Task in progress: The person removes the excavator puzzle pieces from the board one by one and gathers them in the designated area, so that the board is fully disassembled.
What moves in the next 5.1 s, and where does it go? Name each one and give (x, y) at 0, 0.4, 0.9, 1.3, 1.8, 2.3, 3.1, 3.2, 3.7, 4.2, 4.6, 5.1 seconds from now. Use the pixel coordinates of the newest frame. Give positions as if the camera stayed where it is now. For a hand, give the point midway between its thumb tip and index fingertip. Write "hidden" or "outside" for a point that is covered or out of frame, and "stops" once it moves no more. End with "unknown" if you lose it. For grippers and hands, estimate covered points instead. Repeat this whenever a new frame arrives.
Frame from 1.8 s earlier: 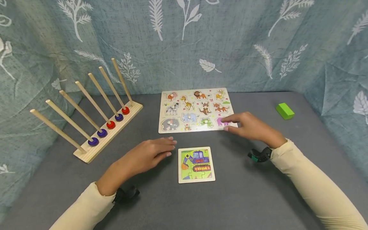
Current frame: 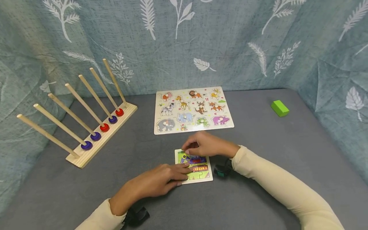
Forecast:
green puzzle piece with excavator arm: (182, 157) (182, 157) (183, 157) (183, 157) (183, 157) (183, 157) (183, 156) (182, 156) (187, 151) (195, 148) (203, 146) (211, 145)
right hand: (178, 151) (176, 151) (175, 150) (174, 150) (173, 149) (173, 149) (174, 150) (174, 150) (178, 146) (186, 142) (193, 140) (200, 139)

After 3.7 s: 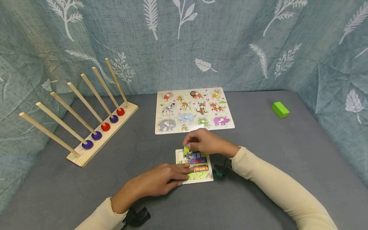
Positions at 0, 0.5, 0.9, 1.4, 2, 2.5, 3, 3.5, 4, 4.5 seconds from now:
green puzzle piece with excavator arm: (187, 151) (196, 148) (204, 146) (211, 145) (215, 147) (218, 148) stops
right hand: (179, 146) (186, 142) (194, 140) (201, 140) (205, 143) (207, 140) (193, 145) (183, 150) (179, 151) (179, 152)

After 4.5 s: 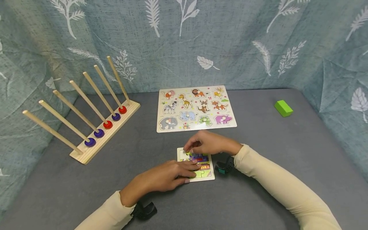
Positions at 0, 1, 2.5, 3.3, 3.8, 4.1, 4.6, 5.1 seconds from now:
puzzle piece with blue excavator cab: (192, 154) (192, 153) (196, 150) (205, 147) (215, 145) (220, 144) (228, 143) (229, 144)
right hand: (181, 150) (181, 148) (186, 145) (197, 141) (205, 140) (210, 140) (217, 139) (219, 140)

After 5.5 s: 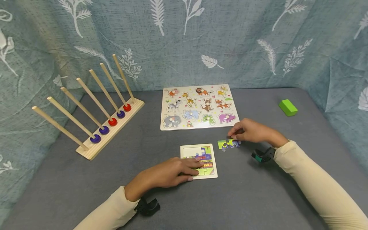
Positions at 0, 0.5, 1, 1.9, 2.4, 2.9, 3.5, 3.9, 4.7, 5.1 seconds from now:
right hand: (222, 137) (216, 137) (203, 142) (195, 147) (194, 148) (194, 148) (193, 143) (195, 143) stops

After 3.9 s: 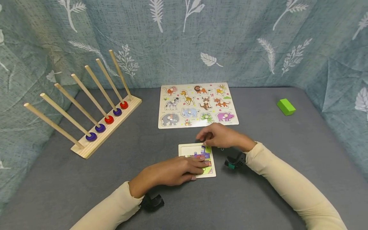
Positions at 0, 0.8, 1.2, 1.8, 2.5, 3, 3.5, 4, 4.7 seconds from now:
green corner puzzle piece with cab window: (206, 149) (205, 148) (205, 147) (207, 146) (215, 143) (225, 141) (234, 139) (240, 141) (244, 141)
right hand: (194, 142) (195, 145) (195, 144) (196, 143) (204, 138) (213, 136) (222, 133) (227, 136) (231, 136)

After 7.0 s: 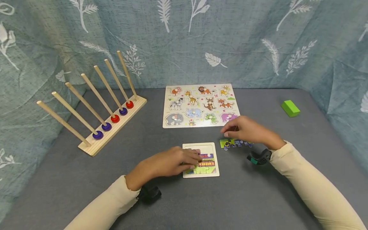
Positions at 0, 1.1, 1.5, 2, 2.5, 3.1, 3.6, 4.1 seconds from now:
puzzle piece with orange excavator bucket: (190, 157) (190, 157) (190, 157) (190, 157) (190, 159) (190, 160) (190, 159) (199, 155)
left hand: (191, 164) (183, 178) (183, 177) (184, 176) (184, 176) (184, 176) (183, 176) (186, 178)
right hand: (215, 134) (194, 145) (188, 148) (184, 151) (184, 152) (182, 153) (183, 154) (191, 148)

